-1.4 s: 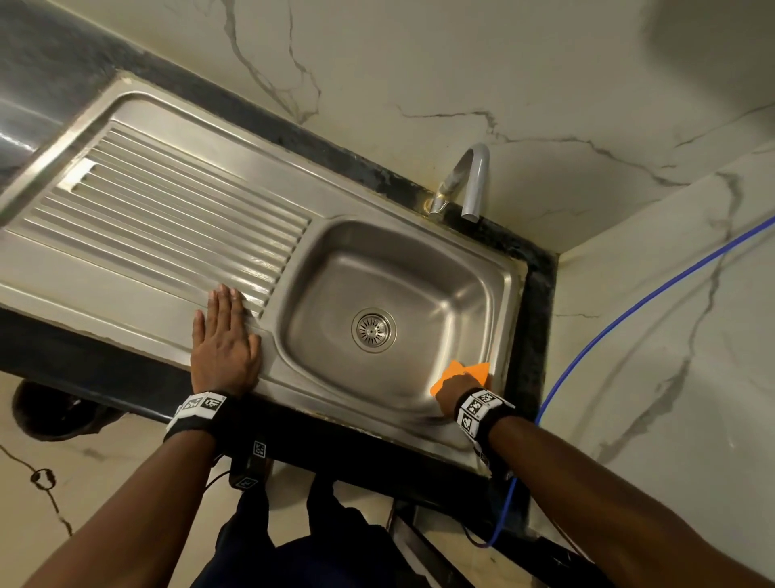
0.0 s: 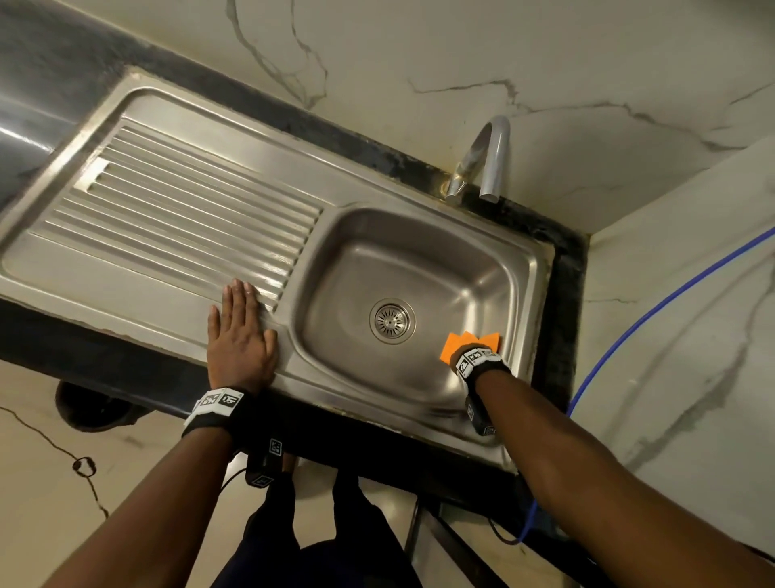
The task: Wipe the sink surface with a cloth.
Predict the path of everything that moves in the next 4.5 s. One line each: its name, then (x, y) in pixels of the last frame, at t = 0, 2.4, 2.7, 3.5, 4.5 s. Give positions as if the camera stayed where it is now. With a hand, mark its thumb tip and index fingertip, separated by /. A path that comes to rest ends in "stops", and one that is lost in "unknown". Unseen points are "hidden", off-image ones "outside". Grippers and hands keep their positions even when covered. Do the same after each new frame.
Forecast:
orange cloth: (469, 346) (343, 235) (324, 304) hidden (310, 330)
left hand: (268, 331)/(246, 288) (290, 288)/(281, 252) (293, 283)/(278, 247) (297, 282)/(281, 245) (296, 305)/(289, 262)
right hand: (439, 353)/(453, 356) (327, 265)/(326, 268) (312, 292)/(312, 298) (458, 233)/(451, 252) (323, 350)/(317, 347)

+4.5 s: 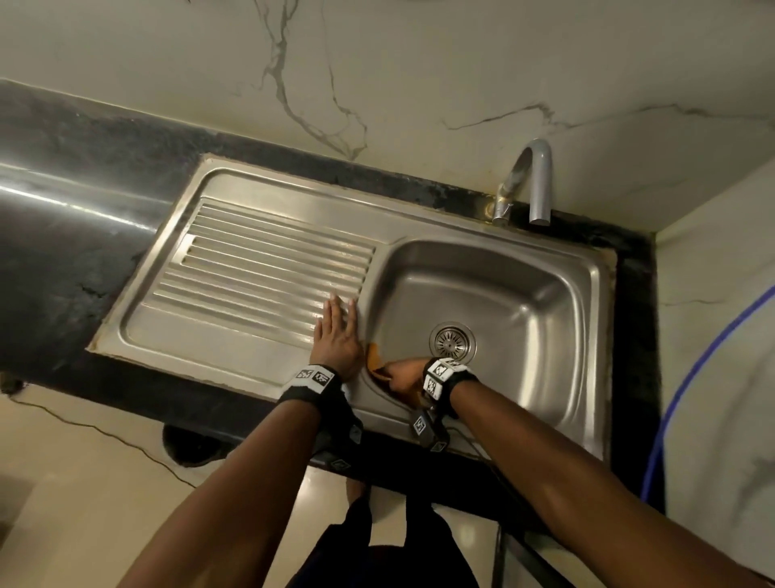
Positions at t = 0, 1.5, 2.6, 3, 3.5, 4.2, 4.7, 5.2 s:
orange cloth: (377, 363) (398, 378) (449, 370) (456, 397) (491, 426) (593, 469) (626, 481) (633, 474)
left hand: (362, 340)/(350, 302) (374, 362)/(357, 323) (420, 331)/(429, 354) (431, 365)/(439, 347) (487, 380)/(486, 375) (578, 401)/(591, 408) (615, 421)/(627, 413) (637, 403)/(614, 411)
right hand: (391, 381)/(384, 379) (396, 386)/(401, 387) (462, 399)/(461, 347) (467, 441)/(463, 394) (490, 476)/(508, 436) (616, 521)/(624, 500) (647, 536)/(660, 525) (654, 533)/(656, 528)

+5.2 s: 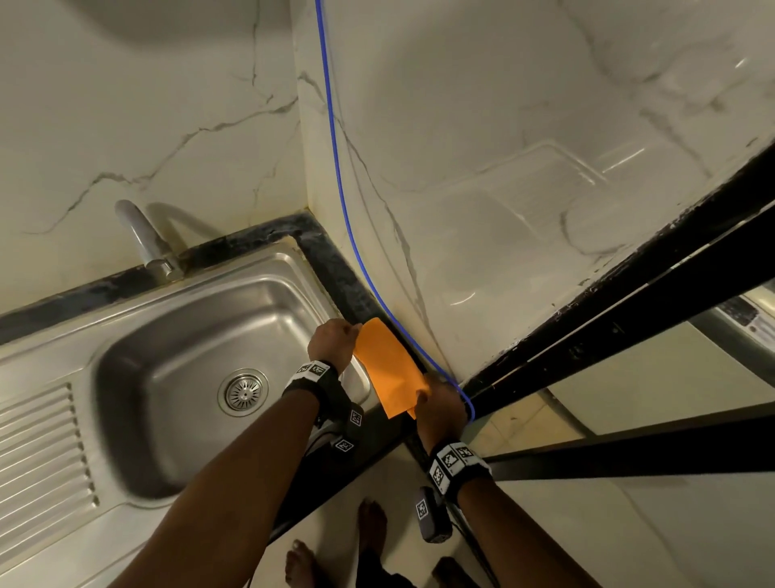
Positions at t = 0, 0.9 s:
left hand: (358, 323)/(354, 340) (379, 390)/(368, 343)
right hand: (423, 391)/(425, 386) (398, 422)/(401, 385)

